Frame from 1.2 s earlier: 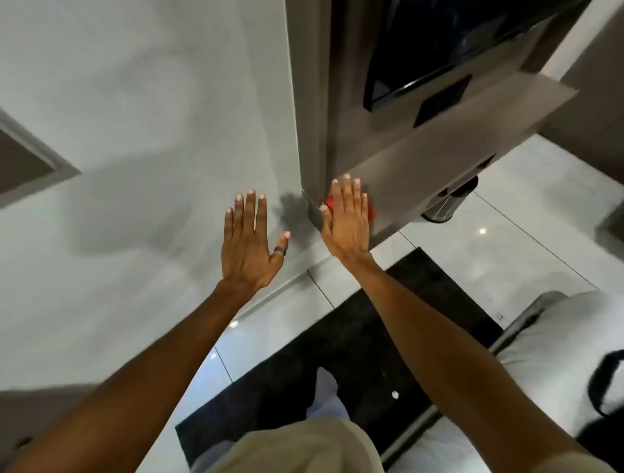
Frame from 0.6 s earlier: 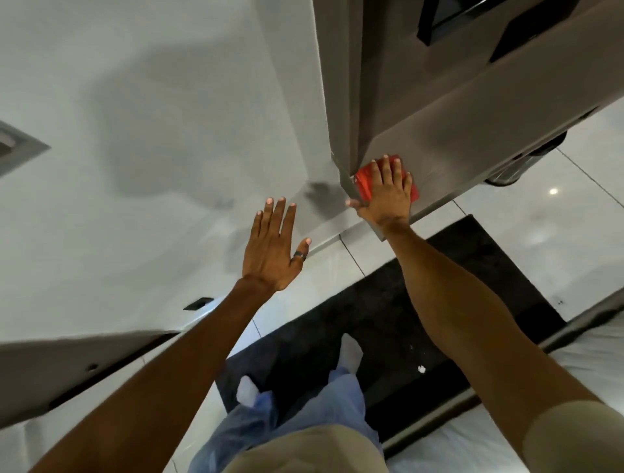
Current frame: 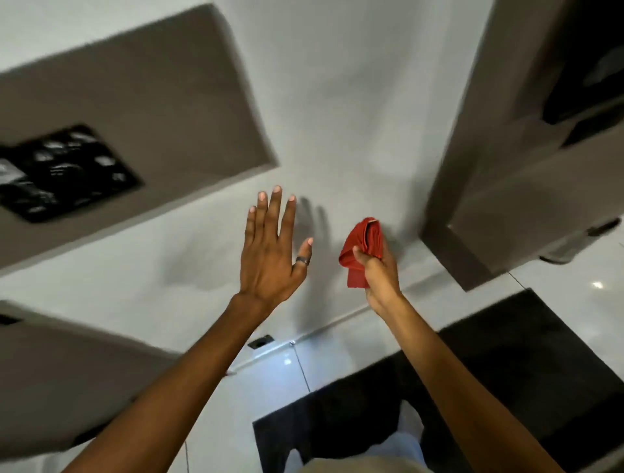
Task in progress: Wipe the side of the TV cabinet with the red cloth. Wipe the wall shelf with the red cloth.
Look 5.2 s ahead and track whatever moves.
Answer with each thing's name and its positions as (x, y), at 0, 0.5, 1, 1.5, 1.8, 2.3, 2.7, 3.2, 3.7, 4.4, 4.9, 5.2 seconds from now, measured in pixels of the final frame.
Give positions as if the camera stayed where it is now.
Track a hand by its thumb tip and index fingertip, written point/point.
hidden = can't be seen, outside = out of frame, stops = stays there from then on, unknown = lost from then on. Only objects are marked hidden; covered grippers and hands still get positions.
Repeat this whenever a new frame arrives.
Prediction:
red cloth: (362, 251) (37, 165) (43, 159) (68, 179) (58, 154) (29, 165) (21, 140) (45, 155) (92, 186) (23, 142) outside outside
left hand: (307, 236)/(288, 196) outside outside outside outside outside outside outside outside outside outside outside
right hand: (352, 250)/(365, 230) (61, 197)/(43, 126) (48, 179)/(23, 141) (62, 192)/(50, 154) (53, 171)/(43, 130) (20, 180)/(9, 142) (5, 142)/outside (37, 172)/(20, 134) (79, 204)/(64, 169) (9, 156)/(0, 110) outside outside

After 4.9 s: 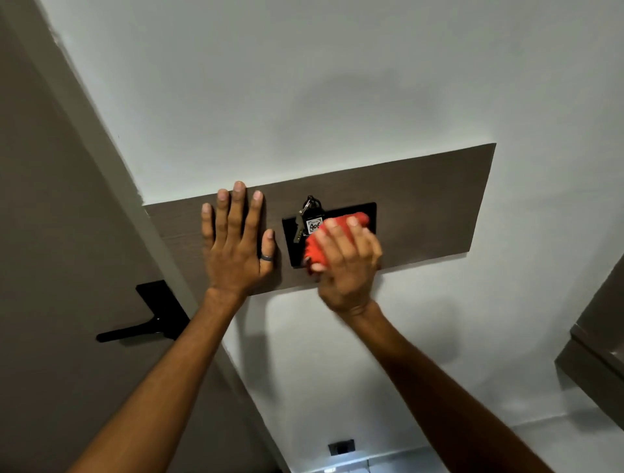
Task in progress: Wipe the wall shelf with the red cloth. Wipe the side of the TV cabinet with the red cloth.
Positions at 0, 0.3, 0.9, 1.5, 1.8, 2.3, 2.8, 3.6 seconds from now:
red cloth: (336, 240) (317, 246) (317, 248) (353, 242) (362, 227) (369, 219) (416, 259) outside
left hand: (265, 225)/(250, 190) (263, 225)/(249, 189) (264, 227)/(249, 191) (264, 229)/(250, 192) (267, 228)/(252, 192) (270, 231)/(256, 196) (307, 307)/(287, 275) (621, 382)/(584, 345)
right hand: (318, 255)/(322, 222) (292, 250)/(305, 223) (294, 258)/(296, 227) (338, 244)/(349, 215) (343, 236)/(346, 205) (344, 226)/(342, 199) (403, 263)/(411, 243) outside

